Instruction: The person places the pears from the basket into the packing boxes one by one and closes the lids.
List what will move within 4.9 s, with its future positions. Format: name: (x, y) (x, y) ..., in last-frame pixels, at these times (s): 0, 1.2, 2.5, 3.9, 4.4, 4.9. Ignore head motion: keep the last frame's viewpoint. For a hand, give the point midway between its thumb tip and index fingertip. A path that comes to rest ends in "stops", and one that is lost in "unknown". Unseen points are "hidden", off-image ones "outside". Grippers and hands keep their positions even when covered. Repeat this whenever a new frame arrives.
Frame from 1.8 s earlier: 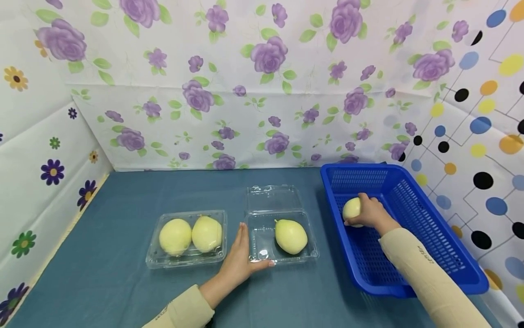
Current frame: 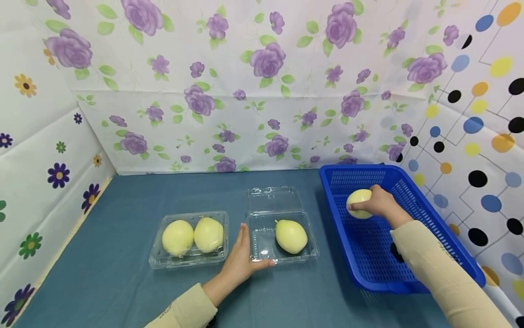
pale yellow pear: (360, 203) (335, 199) (290, 218) (262, 233) stops
right hand: (355, 198) (327, 194) (284, 214) (257, 230) stops

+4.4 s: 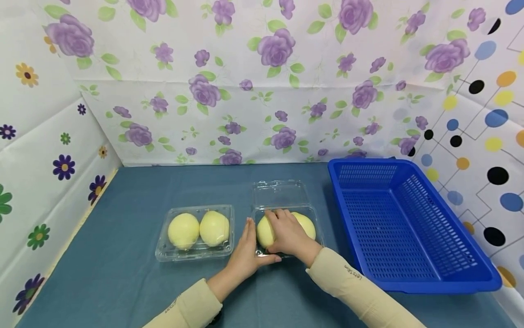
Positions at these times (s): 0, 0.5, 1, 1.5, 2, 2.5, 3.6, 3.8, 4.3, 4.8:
clear plastic clamshell box: (283, 222) (283, 222) (283, 222) (283, 222) (283, 222) (287, 222) (286, 221) (283, 218) (282, 213) (282, 210)
right hand: (262, 228) (262, 228) (262, 228) (267, 222) (288, 191) (305, 183) stops

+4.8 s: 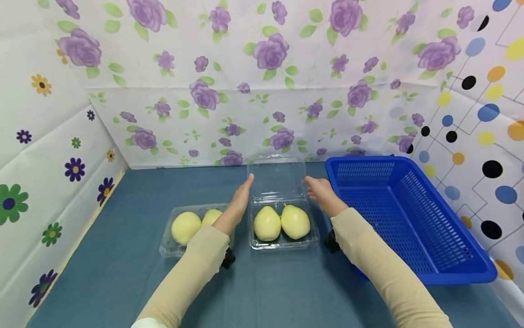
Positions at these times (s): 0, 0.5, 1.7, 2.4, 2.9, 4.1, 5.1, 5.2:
clear plastic clamshell box: (281, 208) (282, 207) (282, 211) (282, 212) (283, 214) (282, 220) stops
right hand: (304, 181) (302, 177) (314, 173) (314, 177) (317, 182) (316, 205) (313, 226) (312, 228)

